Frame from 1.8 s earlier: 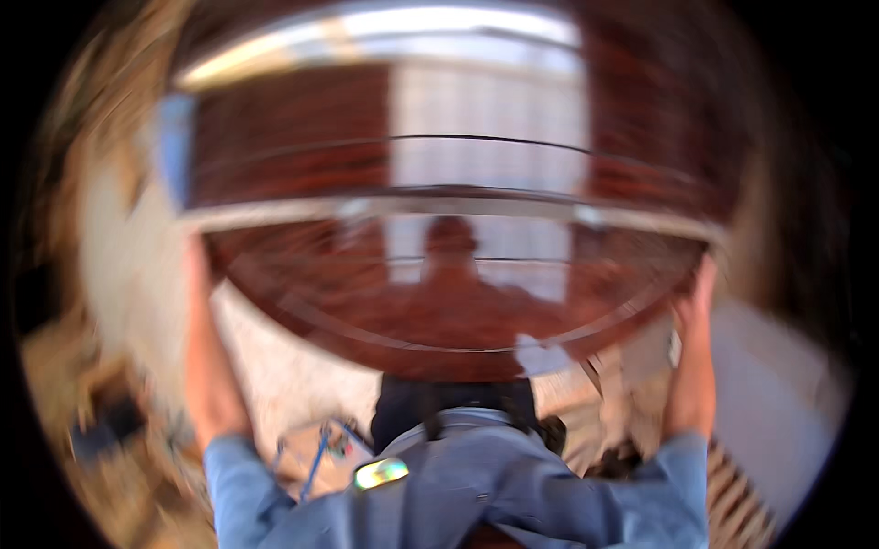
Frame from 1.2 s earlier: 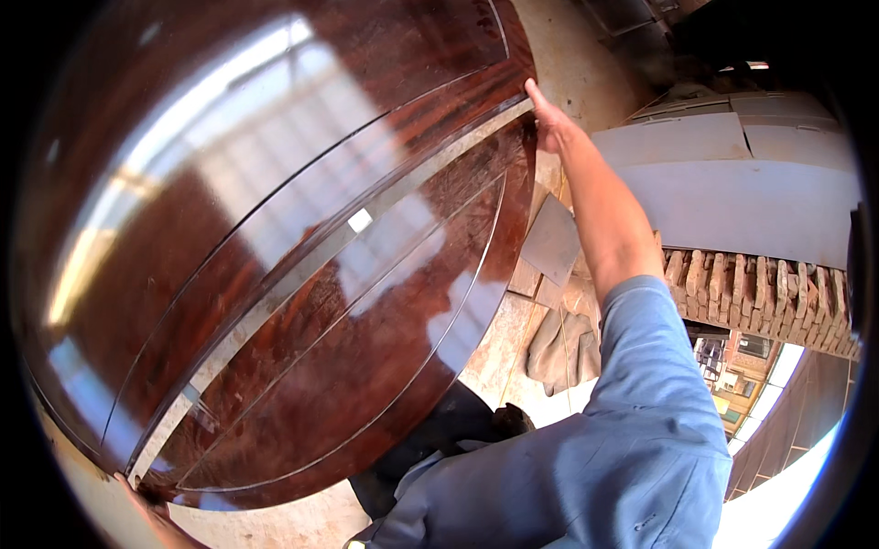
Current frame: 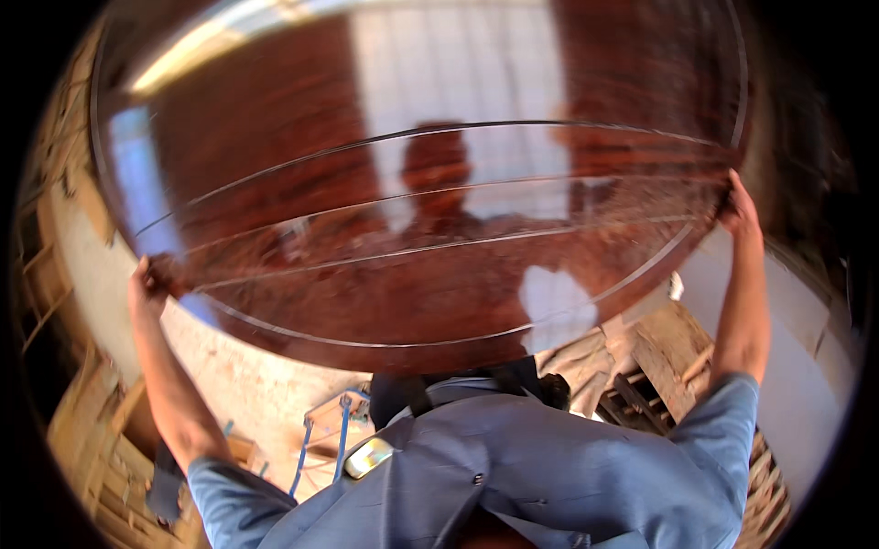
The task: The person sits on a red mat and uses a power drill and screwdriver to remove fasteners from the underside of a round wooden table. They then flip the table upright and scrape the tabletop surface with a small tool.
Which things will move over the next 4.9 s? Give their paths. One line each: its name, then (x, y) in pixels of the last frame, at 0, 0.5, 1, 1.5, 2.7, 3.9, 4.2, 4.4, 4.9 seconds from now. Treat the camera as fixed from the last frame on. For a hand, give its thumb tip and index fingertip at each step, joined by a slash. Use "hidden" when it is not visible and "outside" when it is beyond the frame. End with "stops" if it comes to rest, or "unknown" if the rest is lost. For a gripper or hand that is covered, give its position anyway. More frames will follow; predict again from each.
curved dark wooden table leaf: (446, 281) (432, 275) (413, 270) (422, 250) (463, 209) stops
left hand: (144, 257)/(156, 257) (168, 276)/(177, 271) (166, 264)/(163, 256) (172, 259)/(167, 252) (309, 196)/(272, 154) (488, 172)/(456, 111) (488, 170)/(456, 112) (481, 165)/(455, 108) (496, 169)/(486, 119)
right hand: (726, 164)/(707, 168) (707, 246)/(681, 235) (667, 275)/(633, 249) (662, 281)/(632, 252) (552, 305)/(527, 273) (618, 271)/(611, 255) (616, 269)/(609, 257) (614, 272)/(602, 255) (636, 268)/(605, 250)

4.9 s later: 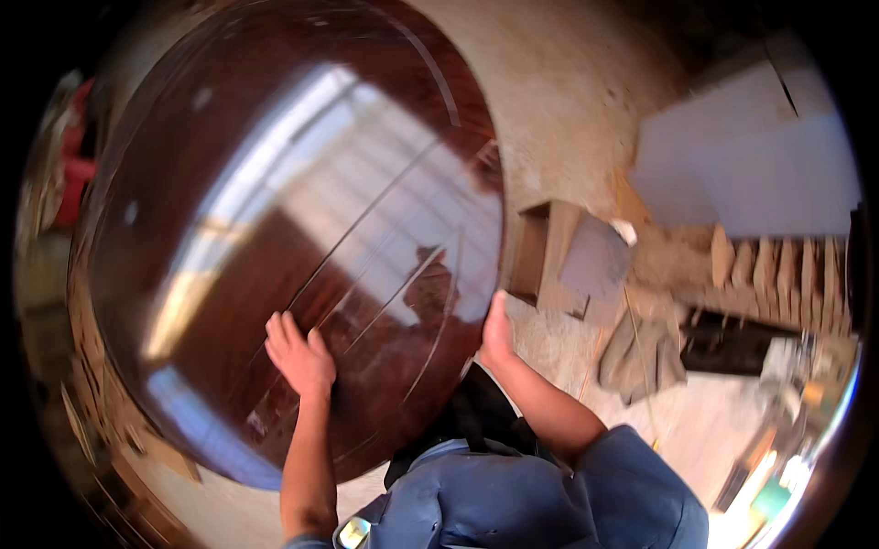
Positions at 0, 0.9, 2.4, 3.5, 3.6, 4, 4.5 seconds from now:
left hand: (312, 332)/(285, 314) (418, 535)/(426, 529) (585, 489)/(585, 476) (673, 490)/(672, 489) (662, 500)/(660, 497) (645, 518)/(644, 514) (659, 533)/(657, 531)
right hand: (501, 293)/(479, 296) (369, 440)/(377, 434) (417, 531)/(416, 526) (547, 545)/(546, 544) outside outside outside

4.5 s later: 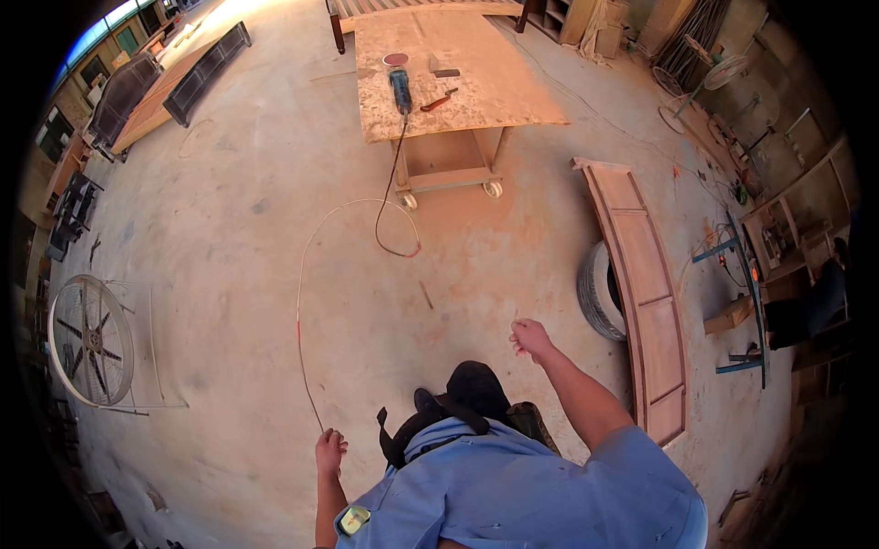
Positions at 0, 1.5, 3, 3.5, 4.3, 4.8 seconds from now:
bent metal scraper with red-brown handle: (438, 102) (445, 313) outside outside outside hidden
left hand: (336, 433)/(340, 431) (540, 421)/(542, 421) unknown
right hand: (512, 326)/(508, 327) (429, 228)/(430, 231) outside outside outside unknown

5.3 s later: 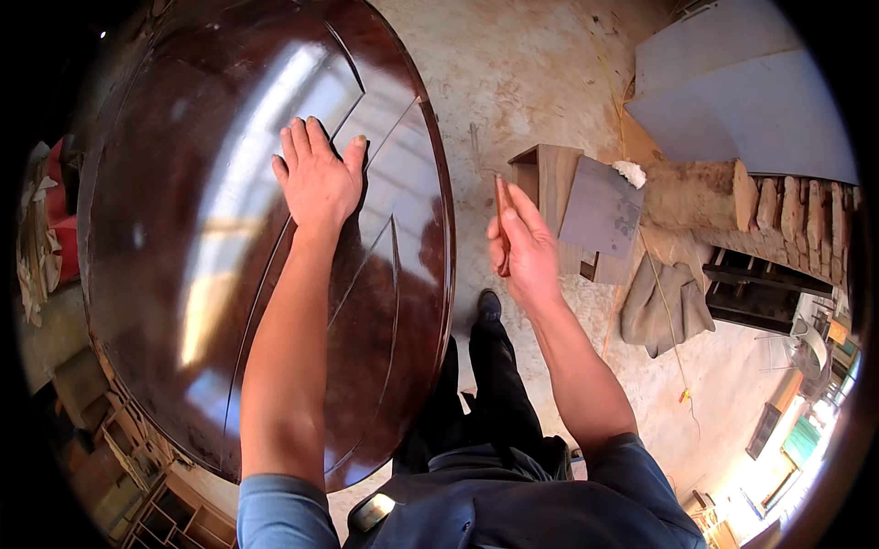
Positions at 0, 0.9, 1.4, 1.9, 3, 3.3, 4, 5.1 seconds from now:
bent metal scraper with red-brown handle: (500, 185) (463, 143) (465, 137) (463, 135) (460, 135) (458, 128) (452, 105) (456, 122)
right hand: (509, 208)/(504, 189) (473, 162)/(471, 149) (472, 154)/(470, 141) (468, 146)/(467, 135) (465, 144)/(463, 132) (464, 141)/(464, 133) (461, 129)/(460, 119) (462, 135)/(462, 121)

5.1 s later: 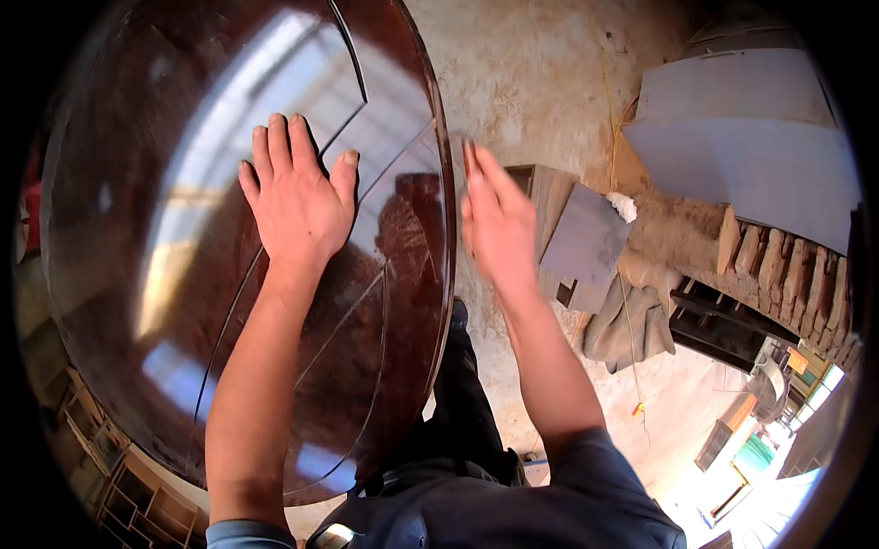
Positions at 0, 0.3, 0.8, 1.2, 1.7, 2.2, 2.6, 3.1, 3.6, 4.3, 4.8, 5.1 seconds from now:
bent metal scraper with red-brown handle: (468, 148) (469, 134) (473, 142) (471, 144) (470, 129) (475, 157) (470, 130) (469, 129) (536, 114) (474, 170) (468, 140) (466, 134)
right hand: (475, 168)/(474, 146) (475, 158)/(474, 138) (478, 186)/(480, 162) (476, 173)/(477, 155) (475, 161)/(478, 138) (478, 185)/(482, 159) (476, 158)/(478, 138) (474, 155)/(477, 135) (520, 157)/(529, 123) (482, 203)/(479, 178) (473, 177)/(480, 147) (469, 173)/(474, 145)

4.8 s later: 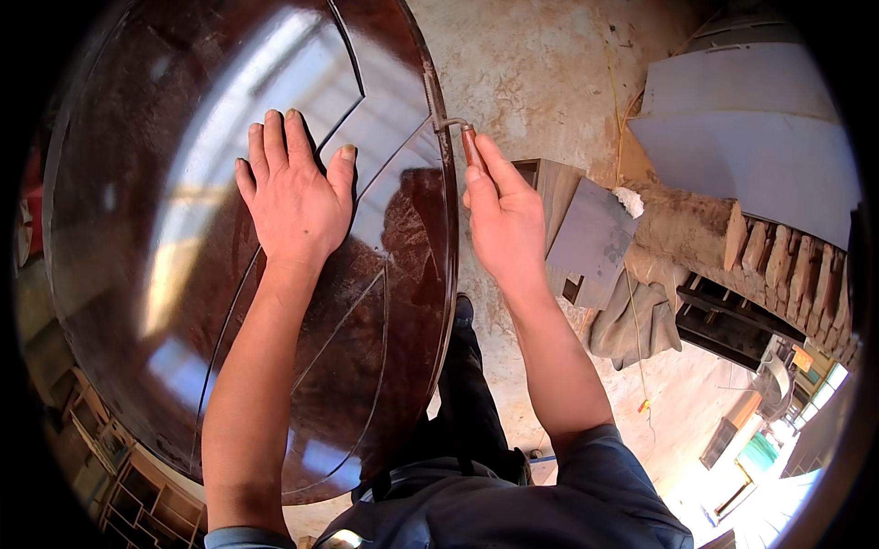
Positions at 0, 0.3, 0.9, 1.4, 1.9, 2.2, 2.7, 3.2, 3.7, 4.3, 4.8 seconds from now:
bent metal scraper with red-brown handle: (468, 136) (466, 130) (461, 124) (451, 114) (484, 124) (468, 147) (475, 149) (474, 147) (468, 124) (464, 136) (520, 89)
right hand: (474, 174)/(481, 143) (469, 170)/(475, 141) (464, 166)/(473, 126) (463, 165)/(466, 124) (486, 159)/(494, 127) (476, 179)/(477, 154) (482, 175)/(482, 150) (477, 174)/(482, 147) (471, 161)/(478, 131) (463, 166)/(467, 128) (510, 136)/(533, 94)

